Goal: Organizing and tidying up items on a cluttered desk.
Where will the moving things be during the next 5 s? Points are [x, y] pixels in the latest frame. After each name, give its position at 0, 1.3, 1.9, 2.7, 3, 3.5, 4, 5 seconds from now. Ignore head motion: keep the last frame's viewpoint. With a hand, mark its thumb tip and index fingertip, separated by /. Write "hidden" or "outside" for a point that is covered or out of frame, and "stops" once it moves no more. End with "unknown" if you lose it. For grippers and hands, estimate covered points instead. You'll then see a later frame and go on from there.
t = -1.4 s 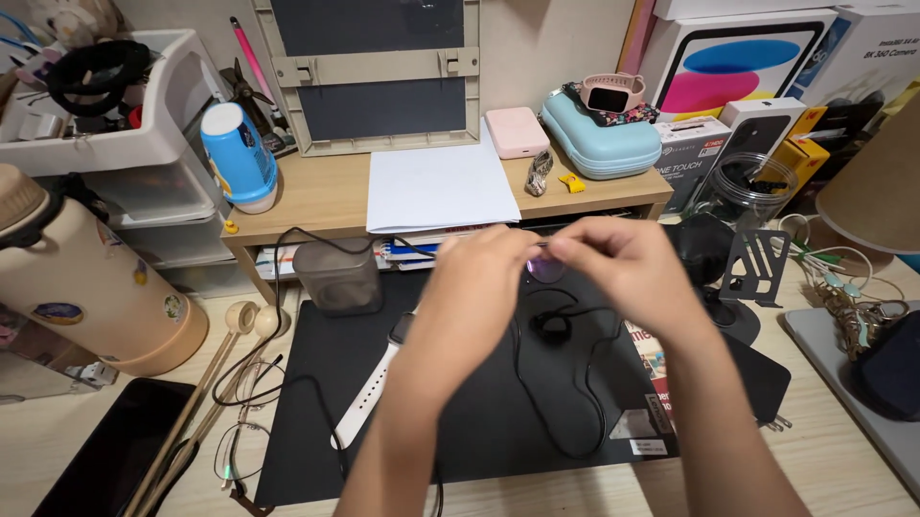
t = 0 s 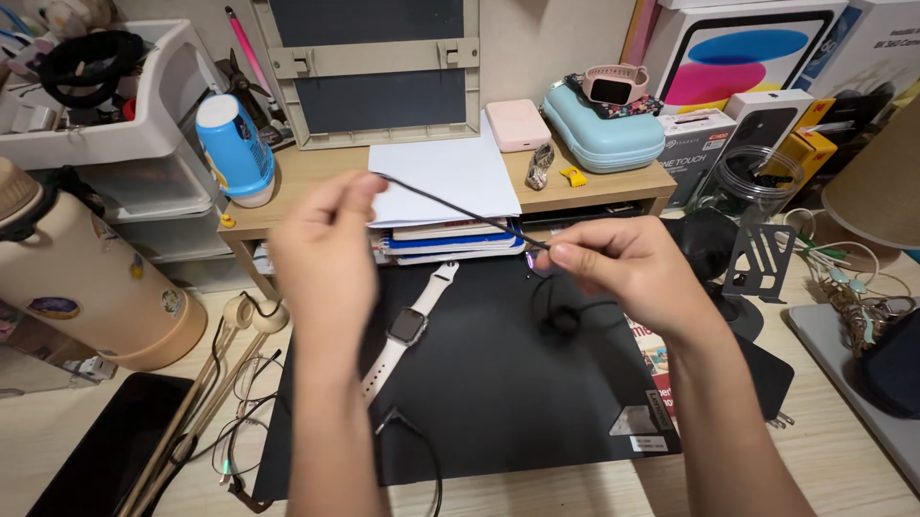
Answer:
black charger cable with power adapter: [460, 210] [461, 204] [529, 239] [519, 257] [526, 250] [502, 227] [569, 284] [563, 265]
left hand: [378, 184]/[386, 183] [351, 196]/[350, 194] [515, 244]/[514, 249] [513, 265]/[502, 237] [501, 225]/[484, 231] [445, 202]/[424, 215] [581, 294]/[546, 262] [521, 252]/[527, 255]
right hand: [556, 249]/[545, 262] [563, 243]/[550, 260] [544, 246]/[536, 256] [532, 255]/[537, 272] [556, 261]/[547, 271] [576, 264]/[569, 270] [571, 274]/[560, 279] [601, 318]/[586, 313]

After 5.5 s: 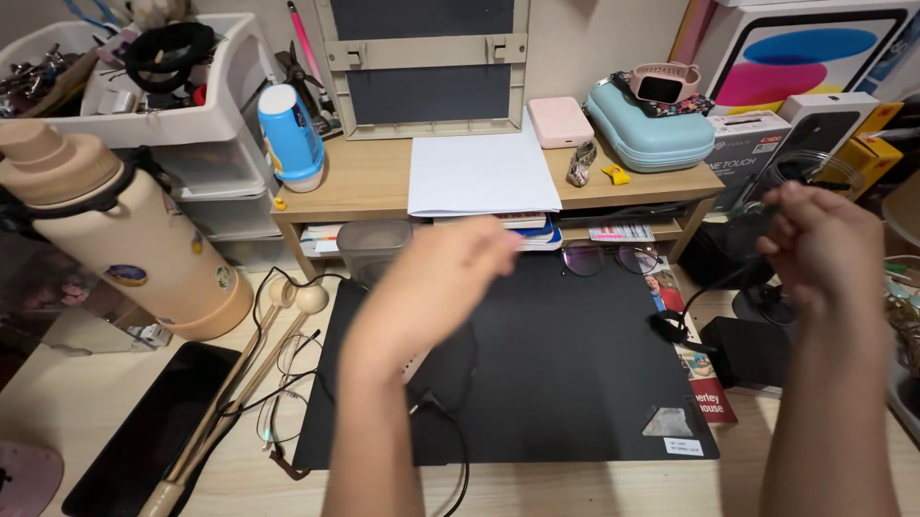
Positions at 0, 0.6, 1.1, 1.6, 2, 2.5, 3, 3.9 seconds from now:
black charger cable with power adapter: [632, 215] [603, 211] [589, 222] [597, 246] [606, 183] [592, 210] [594, 235] [561, 235]
left hand: [520, 242]/[508, 262] [545, 215]/[535, 243] [587, 224]/[572, 232] [597, 239]/[581, 250] [498, 199]/[485, 210] [597, 220]/[581, 205] [591, 227]/[583, 222] [568, 226]/[559, 223]
right hand: [787, 185]/[771, 198] [668, 209]/[655, 209] [621, 248]/[582, 195] [594, 264]/[569, 211] [802, 189]/[777, 171] [640, 210]/[624, 199] [602, 280]/[586, 180] [567, 265]/[560, 197]

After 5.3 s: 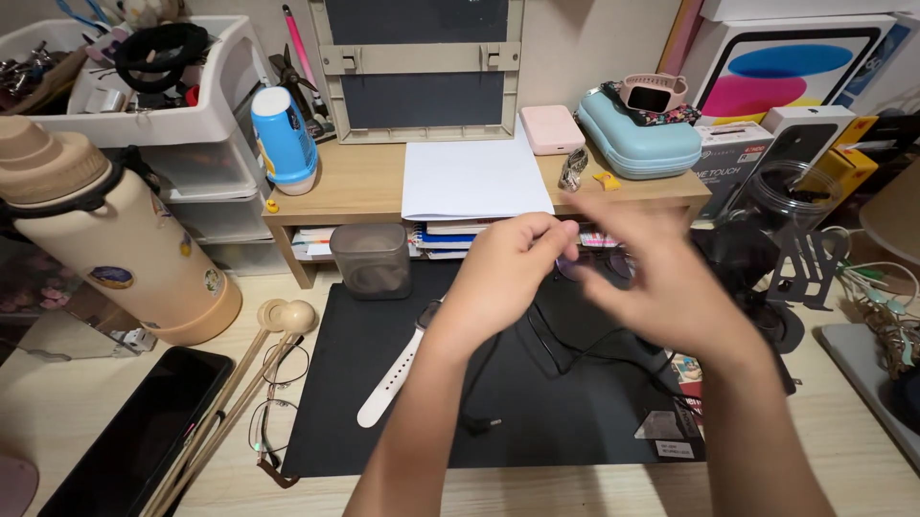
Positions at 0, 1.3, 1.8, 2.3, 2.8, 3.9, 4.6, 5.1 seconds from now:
black charger cable with power adapter: [553, 280] [553, 208] [550, 182] [522, 198] [479, 218] [573, 251] [551, 195] [513, 213]
left hand: [570, 227]/[566, 256] [558, 223]/[569, 169] [513, 192]/[542, 204] [518, 186]/[515, 167] [453, 165]/[487, 183] [550, 212]/[569, 254] [540, 201]/[559, 222] [513, 190]/[536, 207]
right hand: [599, 262]/[610, 214] [578, 262]/[574, 254] [587, 224]/[570, 214] [527, 255]/[530, 239] [505, 276]/[519, 313] [607, 242]/[607, 231] [588, 220]/[592, 212] [546, 257]/[532, 226]

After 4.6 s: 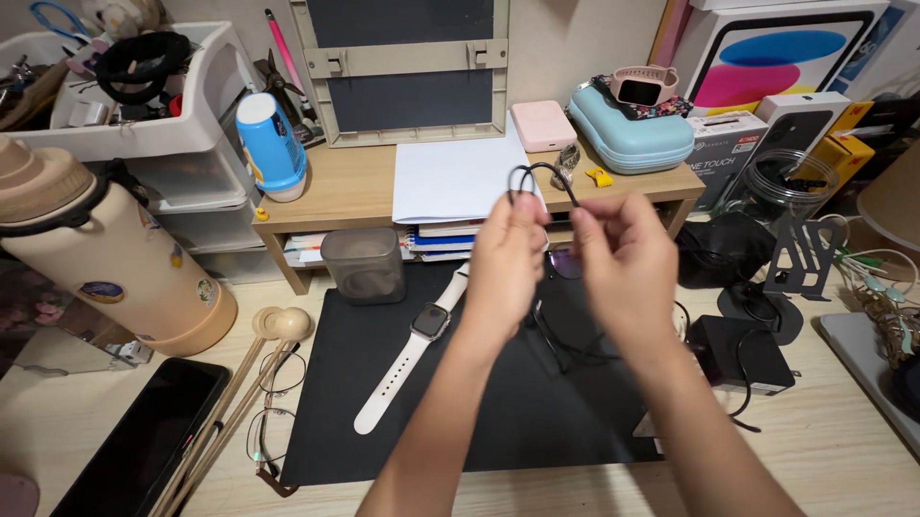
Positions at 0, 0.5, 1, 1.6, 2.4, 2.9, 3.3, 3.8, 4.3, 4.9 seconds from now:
black charger cable with power adapter: [535, 194] [497, 213] [497, 235] [529, 222] [488, 217] [438, 219] [556, 239] [548, 230] [497, 223] [508, 250]
left hand: [524, 201]/[544, 221] [497, 190]/[521, 206] [479, 187]/[507, 218] [536, 213]/[537, 247] [488, 191]/[510, 208] [422, 177]/[442, 202] [557, 216]/[572, 247] [564, 219]/[559, 253] [506, 198]/[529, 218] [501, 207]/[516, 241]
right hand: [573, 218]/[578, 209] [531, 258]/[516, 226] [545, 311]/[536, 299] [613, 216]/[608, 206] [515, 256]/[509, 232] [557, 332]/[544, 317] [566, 233]/[578, 222] [596, 206]/[606, 210] [543, 251]/[524, 221] [560, 298]/[553, 293]

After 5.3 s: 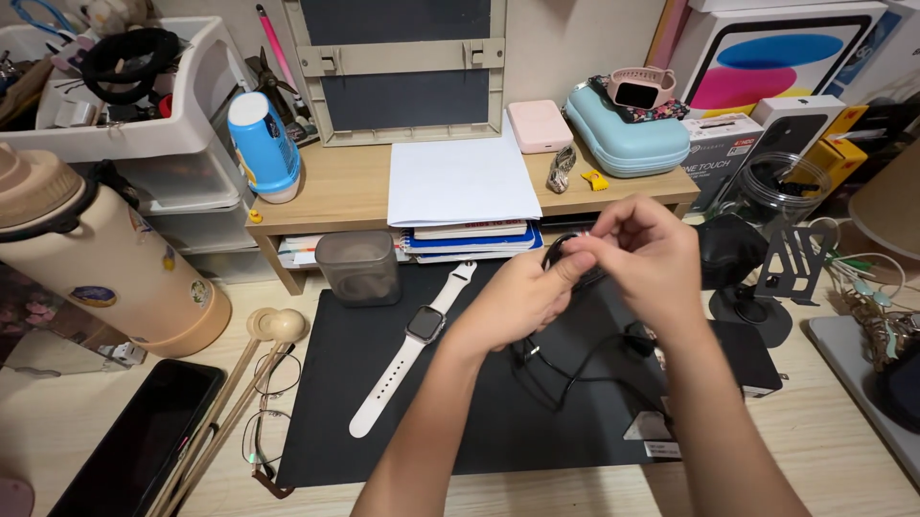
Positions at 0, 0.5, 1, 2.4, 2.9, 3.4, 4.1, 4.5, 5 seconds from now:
black charger cable with power adapter: [558, 261] [501, 227] [469, 254] [517, 245] [508, 229] [425, 231] [434, 225] [498, 240] [561, 265]
left hand: [582, 255]/[566, 293] [500, 200]/[532, 232] [431, 193]/[464, 224] [540, 224]/[529, 265] [525, 208]/[530, 225] [406, 182]/[437, 213] [439, 178]/[458, 218] [511, 201]/[510, 244] [595, 281]/[568, 293]
right hand: [578, 242]/[606, 228] [542, 248]/[543, 240] [535, 282]/[518, 263] [579, 233]/[575, 234] [534, 250]/[527, 226] [536, 299]/[527, 308] [591, 233]/[582, 248] [547, 286]/[541, 275] [585, 235]/[589, 224]

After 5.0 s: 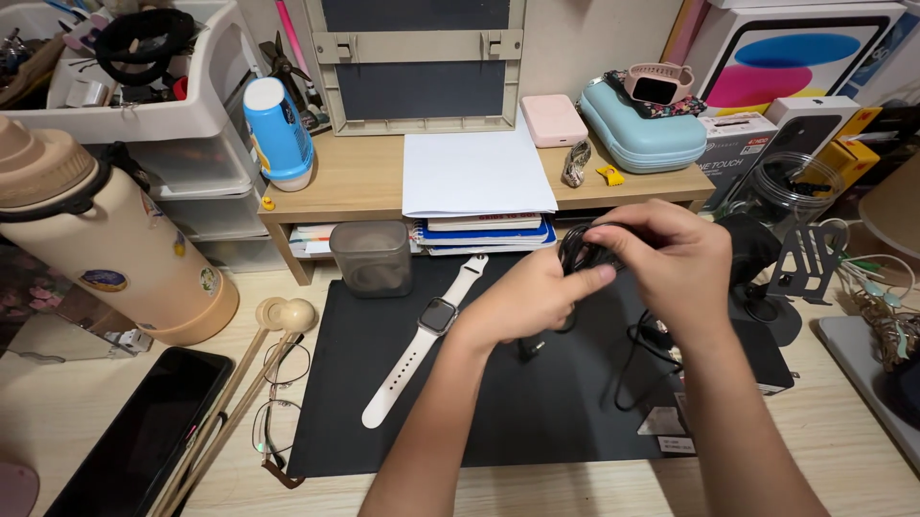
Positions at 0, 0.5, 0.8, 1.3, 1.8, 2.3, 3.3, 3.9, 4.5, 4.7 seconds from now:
black charger cable with power adapter: [575, 258] [526, 233] [548, 232] [483, 229] [436, 218] [564, 254] [547, 234] [484, 238] [573, 255] [571, 265]
left hand: [608, 275]/[580, 287] [554, 206]/[541, 253] [570, 219]/[565, 259] [487, 181]/[505, 223] [436, 170]/[458, 218] [588, 245]/[580, 274] [568, 220]/[582, 216] [479, 191]/[503, 214] [611, 263]/[592, 252] [603, 297]/[591, 290]
right hand: [600, 229]/[605, 219] [590, 221]/[591, 207] [576, 228]/[577, 230] [535, 263]/[531, 225] [564, 355]/[554, 360] [593, 233]/[591, 227] [572, 228]/[571, 231] [572, 304]/[546, 310] [587, 275]/[583, 275] [584, 269]/[583, 260]

